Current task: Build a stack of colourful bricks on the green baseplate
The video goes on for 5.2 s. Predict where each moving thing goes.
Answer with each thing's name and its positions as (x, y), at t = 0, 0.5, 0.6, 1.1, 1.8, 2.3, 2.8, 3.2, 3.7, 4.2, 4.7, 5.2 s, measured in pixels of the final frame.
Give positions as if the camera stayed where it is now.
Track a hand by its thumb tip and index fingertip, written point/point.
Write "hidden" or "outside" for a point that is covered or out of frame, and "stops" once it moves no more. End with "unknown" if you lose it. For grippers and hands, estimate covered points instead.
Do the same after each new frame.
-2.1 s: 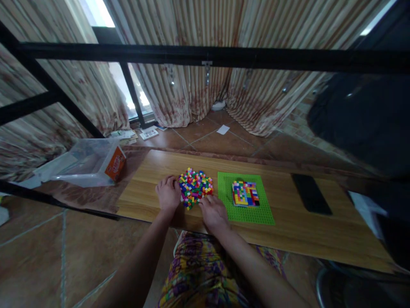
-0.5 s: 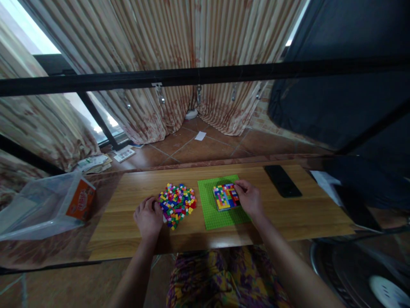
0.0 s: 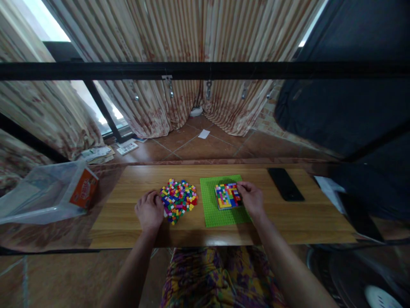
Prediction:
small red brick: hidden hidden hidden hidden hidden (193, 204) (195, 204) (225, 196) (237, 190) (235, 188) stops
right hand: (238, 185)/(236, 185) (238, 185)/(235, 183) (237, 185)/(235, 183) (236, 185)/(233, 183) (236, 185)/(233, 184) (211, 201)/(206, 200) (198, 205)/(194, 209) (227, 197)/(226, 196) (236, 189)/(237, 190) (235, 188)/(236, 189) stops

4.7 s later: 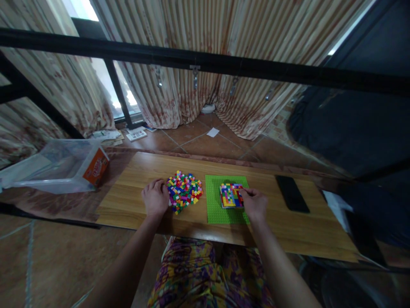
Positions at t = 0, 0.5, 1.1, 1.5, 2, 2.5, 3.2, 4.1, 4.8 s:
small yellow brick: (195, 200) (195, 200) (195, 200) (195, 200) (195, 200) (197, 202) (232, 202) (240, 188) (240, 186)
right hand: (241, 189)/(240, 190) (240, 188)/(239, 191) (249, 197)/(246, 197) (202, 208)/(197, 207) (198, 205)/(194, 204) (199, 206)/(195, 206) (234, 205)/(232, 200) (240, 189)/(239, 189) (239, 187)/(239, 184)

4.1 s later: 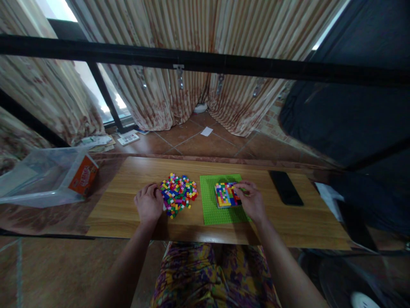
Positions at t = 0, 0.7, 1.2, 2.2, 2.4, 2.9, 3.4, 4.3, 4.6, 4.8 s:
small yellow brick: (189, 206) (189, 206) (189, 206) (189, 206) (189, 206) (189, 206) (189, 206) (190, 208) (197, 210) (223, 194)
right hand: (235, 188)/(234, 188) (234, 186)/(234, 182) (234, 187)/(235, 183) (234, 197)/(230, 193) (244, 193)/(240, 188) (240, 196)/(234, 187) (240, 197)/(236, 186) (189, 208)/(189, 212) (198, 210)/(196, 213) (224, 196)/(221, 197)

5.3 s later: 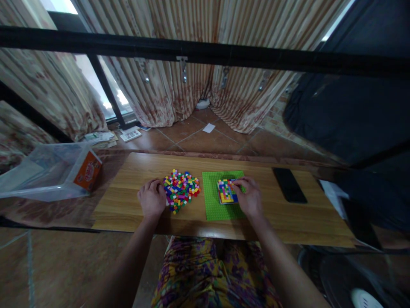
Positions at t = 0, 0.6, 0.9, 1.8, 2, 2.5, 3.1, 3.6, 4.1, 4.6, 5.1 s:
small red brick: hidden (197, 194) (197, 194) (197, 194) (196, 195) (196, 195) (230, 184) (230, 184) (231, 183) hidden hidden
right hand: (234, 184)/(233, 185) (233, 184)/(234, 182) (232, 183)/(234, 182) (203, 200)/(198, 200) (198, 198)/(194, 199) (199, 199)/(192, 197) (233, 187)/(229, 186) (232, 185)/(231, 184) (231, 184)/(231, 183) (235, 185)/(235, 183) (205, 193)/(199, 194)

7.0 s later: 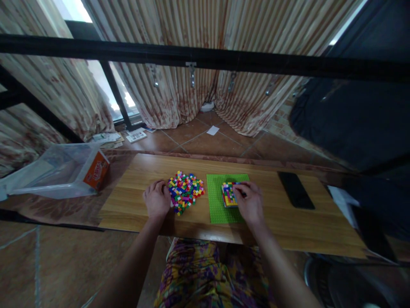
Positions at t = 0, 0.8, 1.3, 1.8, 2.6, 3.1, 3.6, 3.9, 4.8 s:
small toy brick: hidden hidden hidden hidden (204, 190) (210, 193) (233, 186) (231, 186) (235, 186)
right hand: (235, 188)/(233, 188) (234, 188)/(234, 184) (233, 188)/(235, 184) (239, 192)/(240, 186) (206, 193)/(203, 194) (212, 196)/(208, 196) (236, 190)/(231, 188) (234, 189)/(227, 188) (238, 186)/(236, 186)

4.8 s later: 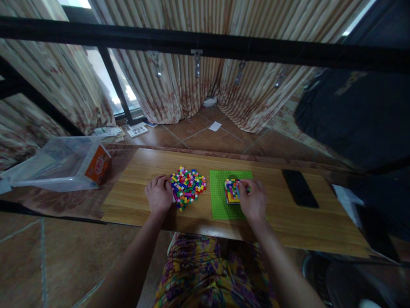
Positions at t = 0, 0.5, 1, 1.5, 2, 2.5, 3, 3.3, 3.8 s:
small pink brick: hidden hidden hidden hidden hidden (197, 183) (201, 186) (212, 191) (242, 186)
right hand: (241, 183)/(239, 183) (236, 180)/(239, 177) (236, 180)/(237, 177) (211, 191)/(205, 189) (204, 188)/(199, 185) (198, 185)/(194, 183) (203, 186)/(202, 185) (214, 192)/(214, 187) (244, 189)/(240, 186)

